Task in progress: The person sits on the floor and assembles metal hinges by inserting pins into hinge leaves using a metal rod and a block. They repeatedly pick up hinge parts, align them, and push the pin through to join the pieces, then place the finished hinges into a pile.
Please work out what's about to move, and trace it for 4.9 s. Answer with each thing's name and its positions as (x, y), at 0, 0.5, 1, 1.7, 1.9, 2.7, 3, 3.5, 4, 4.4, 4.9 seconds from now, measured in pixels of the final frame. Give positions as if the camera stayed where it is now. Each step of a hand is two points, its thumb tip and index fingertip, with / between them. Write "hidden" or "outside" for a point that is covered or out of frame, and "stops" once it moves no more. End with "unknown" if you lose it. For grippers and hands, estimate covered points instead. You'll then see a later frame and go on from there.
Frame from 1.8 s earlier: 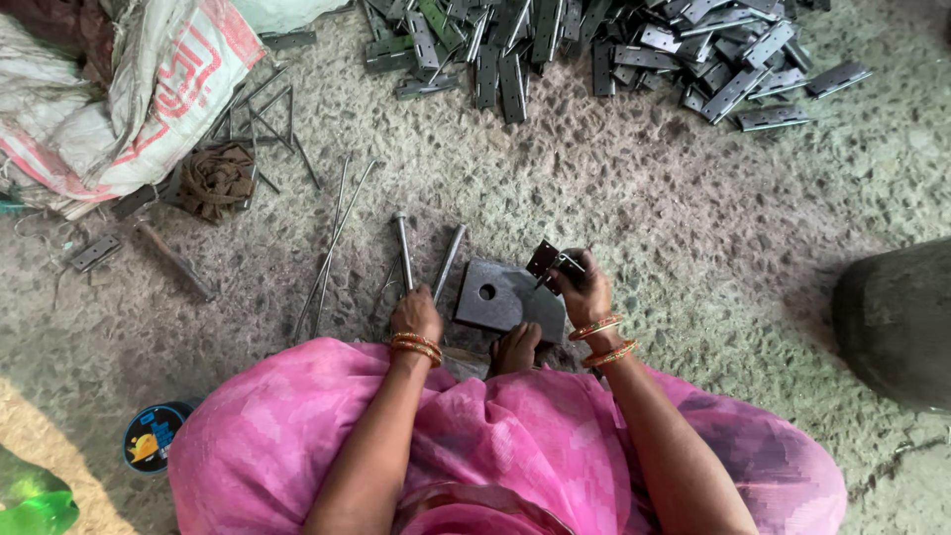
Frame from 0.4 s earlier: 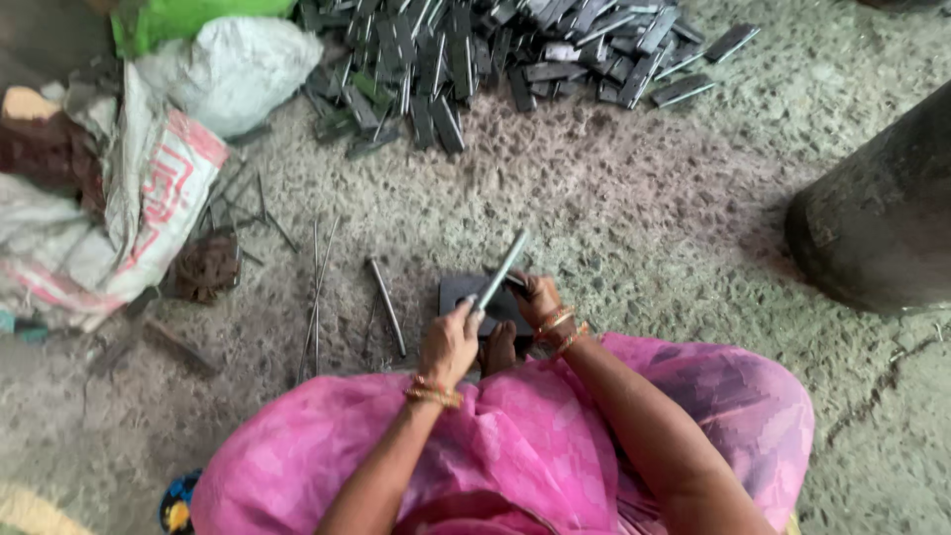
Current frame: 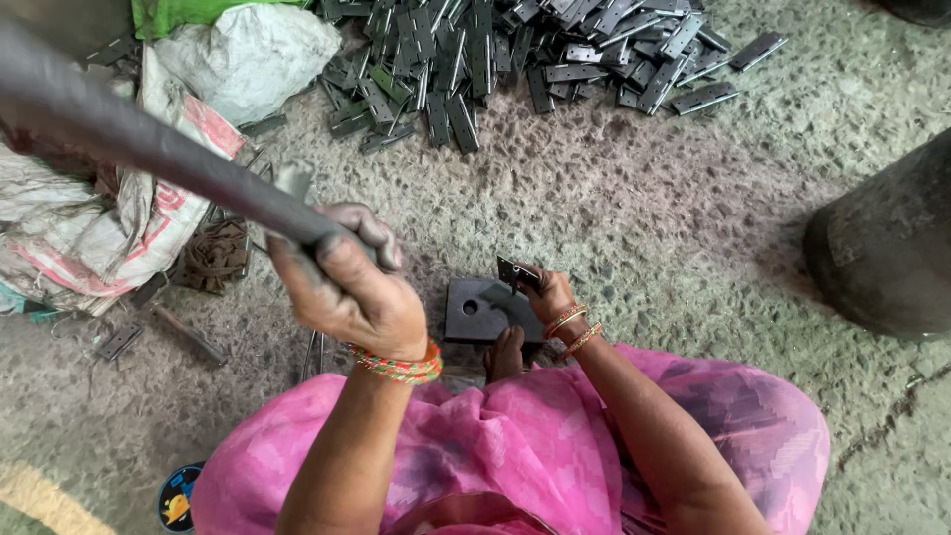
thick steel rod: (163, 149) (475, 231) (495, 272) (472, 263) (424, 286) (435, 307) stops
pair of long thin wire rods: (315, 351) (315, 351) (315, 351) (315, 351) (315, 351) (315, 351) (315, 351) (315, 351) (287, 250) (301, 235) (531, 192)
left hand: (352, 253)/(335, 207) (462, 267)/(457, 256) (484, 302)/(481, 286) (464, 301)/(461, 293) (429, 308)/(425, 308) (420, 321)/(408, 319) (418, 325)/(406, 325) (402, 321)/(390, 312) (317, 334)/(312, 330) (328, 321)/(308, 323) (505, 348)/(515, 309)
right hand: (519, 282)/(514, 263) (521, 281)/(516, 265) (526, 281)/(517, 265) (523, 286)/(518, 271) (532, 284)/(536, 282) outside outside (591, 237)/(583, 225) (618, 233)/(612, 223) (570, 252)/(565, 243) (536, 281)/(539, 273)

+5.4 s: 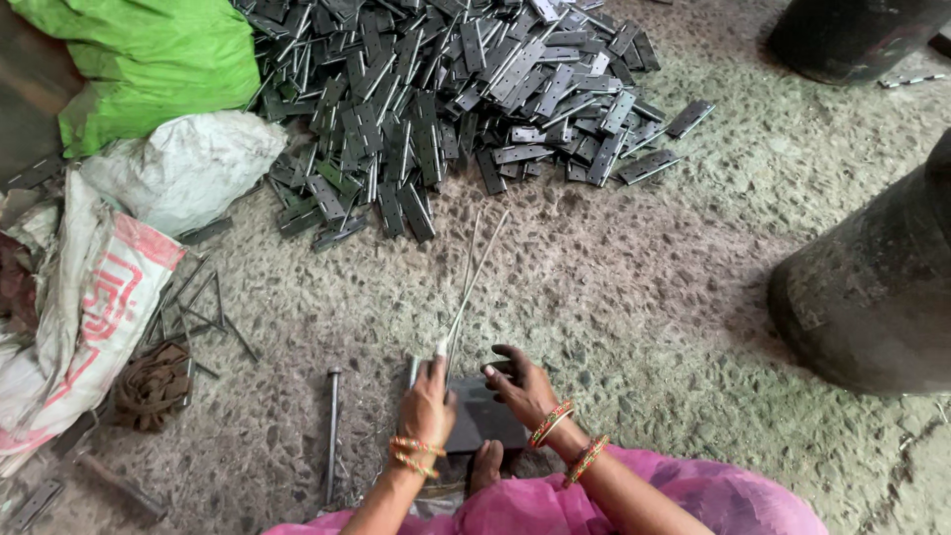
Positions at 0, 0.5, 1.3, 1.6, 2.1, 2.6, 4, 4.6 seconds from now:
pair of long thin wire rods: (468, 287) (493, 72) (471, 240) (468, 202) (552, 104) (495, 254) (449, 269) (594, 150)
left hand: (451, 391)/(439, 348) (464, 131)/(468, 114) (421, 329)/(428, 298) (432, 290)/(428, 259) (527, 161)/(524, 155) (442, 345)/(449, 309) (405, 377)/(399, 344) (563, 202)/(557, 206)
right hand: (489, 370)/(495, 348) (496, 347)/(503, 333) (499, 359)/(506, 345) (499, 360)/(505, 346) (499, 354)/(506, 340) (498, 365)/(505, 349) (496, 373)/(501, 356) (498, 359)/(513, 338)

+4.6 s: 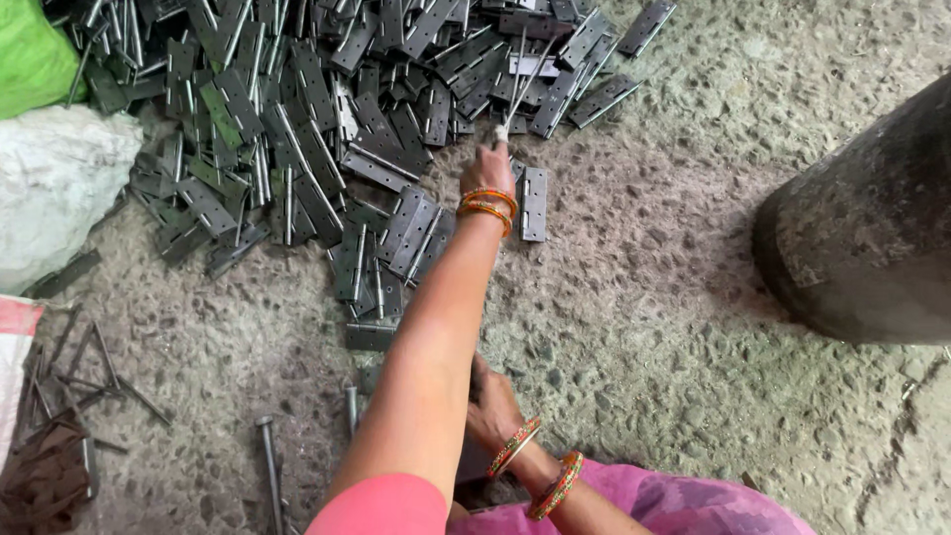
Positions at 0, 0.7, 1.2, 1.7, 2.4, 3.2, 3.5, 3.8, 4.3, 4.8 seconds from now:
pair of long thin wire rods: (522, 82) (445, 268) (472, 228) (409, 213) (467, 169) (497, 98) (453, 155) (391, 294) (401, 130) (398, 276)
left hand: (498, 153)/(492, 157) (402, 360)/(397, 323) (412, 307)/(416, 279) (370, 305)/(360, 272) (442, 248)/(441, 233) (467, 139)/(463, 157) (424, 232)/(418, 202) (359, 392)/(349, 353) (374, 190)/(374, 188) (375, 386)/(359, 343)
right hand: (441, 388)/(457, 351) (440, 390)/(449, 360) (445, 389)/(454, 360) (442, 392)/(449, 363) (441, 390)/(450, 360) (440, 387)/(448, 359) (444, 389)/(452, 359) (441, 394)/(449, 368) stops

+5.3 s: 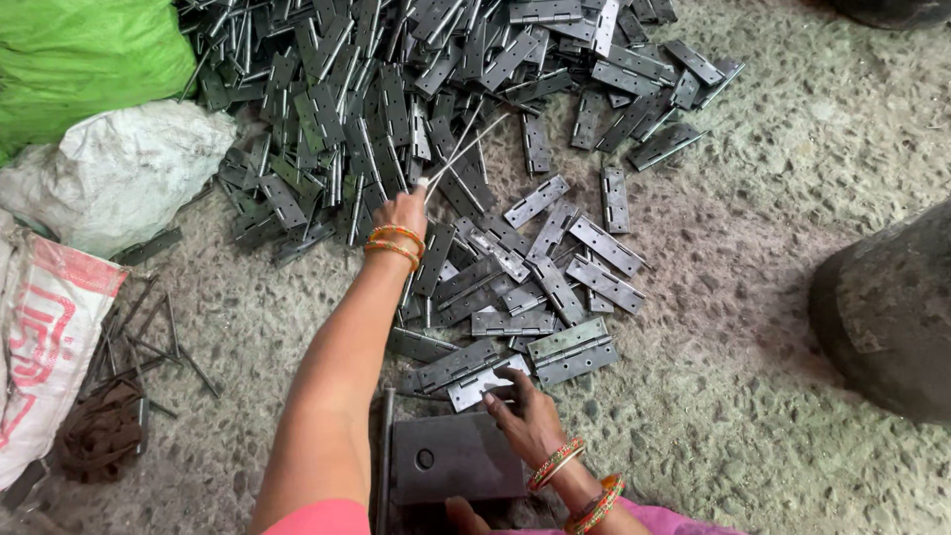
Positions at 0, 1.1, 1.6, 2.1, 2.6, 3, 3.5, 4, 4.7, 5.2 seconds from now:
pair of long thin wire rods: (458, 152) (515, 180) (422, 278) (485, 262) (490, 251) (426, 319) (546, 358) (352, 292) (343, 184) (390, 333)
left hand: (413, 209)/(418, 193) (470, 246)/(467, 217) (383, 372)/(373, 335) (456, 329)/(454, 291) (434, 326)/(434, 290) (391, 422)/(379, 385) (506, 408)/(507, 390) (341, 391)/(326, 362) (347, 268)/(333, 249) (361, 433)/(346, 396)
right hand: (488, 399)/(497, 375) (484, 396)/(496, 372) (484, 401)/(495, 374) (519, 369)/(536, 342) (514, 373)/(531, 345) (563, 337)/(577, 317) (824, 320)/(788, 290) (726, 305)/(701, 284) (660, 296)/(644, 281) (649, 305)/(632, 292)

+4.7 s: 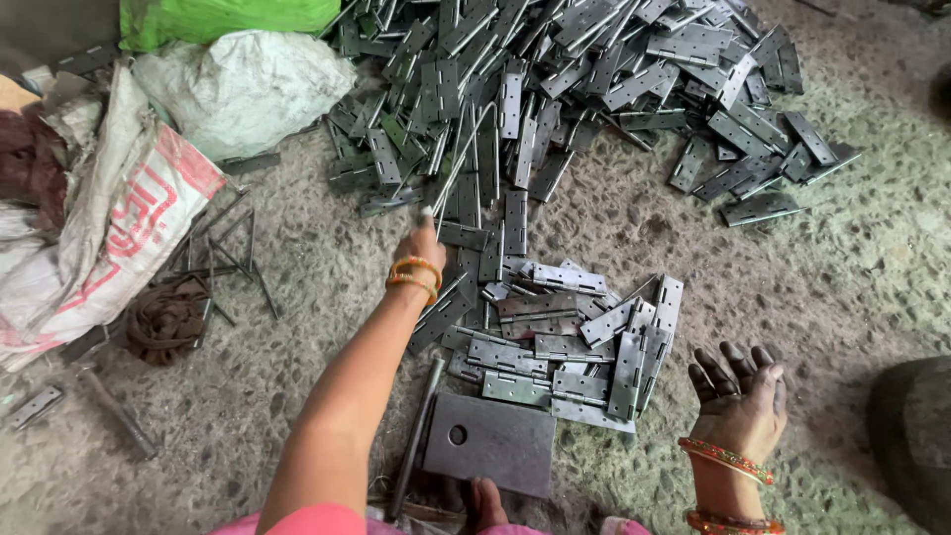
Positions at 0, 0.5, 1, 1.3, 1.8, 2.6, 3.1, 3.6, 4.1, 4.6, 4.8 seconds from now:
pair of long thin wire rods: (458, 160) (468, 318) (482, 149) (506, 174) (487, 249) (396, 199) (371, 219) (438, 127) (442, 273) (504, 144) (512, 183)
left hand: (435, 242)/(426, 219) (413, 406)/(409, 365) (468, 184)/(466, 197) (496, 255)/(483, 227) (438, 337)/(440, 302) (377, 289)/(362, 264) (348, 312)/(330, 274) (422, 184)/(421, 186) (399, 367)/(398, 326) (487, 183)/(490, 202) (494, 253)/(487, 229)
right hand: (783, 368)/(758, 346) (766, 373)/(742, 353) (740, 359)/(718, 342) (735, 363)/(713, 344) (725, 363)/(703, 345) (698, 358)/(687, 346) (689, 361)/(679, 349) (683, 360)/(674, 348) (686, 367)/(673, 355) (681, 358)/(670, 346) (676, 359)/(666, 345)

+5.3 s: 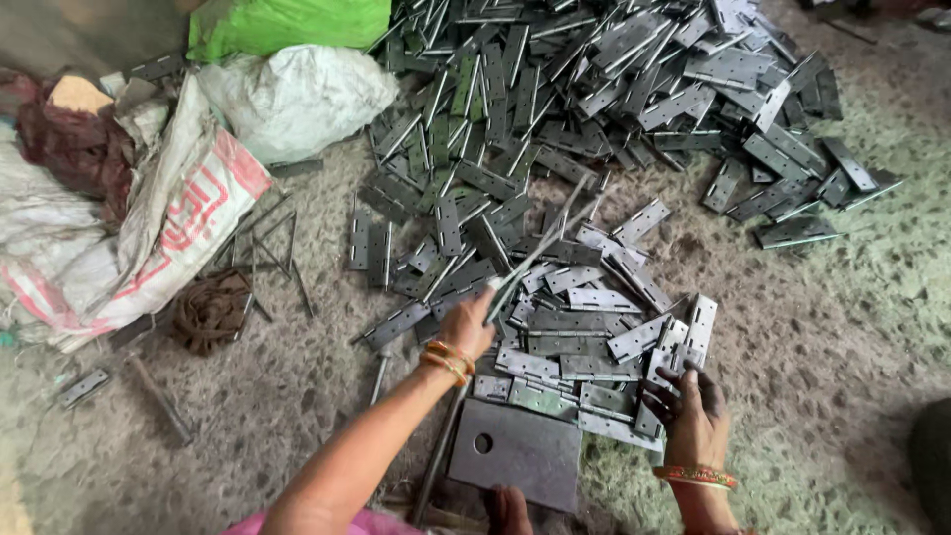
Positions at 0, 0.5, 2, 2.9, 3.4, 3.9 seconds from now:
pair of long thin wire rods: (542, 245) (498, 110) (371, 274) (328, 231) (254, 355) (213, 486)
left hand: (490, 326)/(492, 292) (486, 178)/(476, 164) (343, 350)/(333, 313) (311, 296)/(305, 285) (236, 440)/(219, 399) outside
right hand: (695, 378)/(685, 365) (671, 368)/(664, 360) (664, 371)/(659, 364) (666, 359)/(662, 353) (683, 400)/(680, 384) (585, 512)/(578, 481)

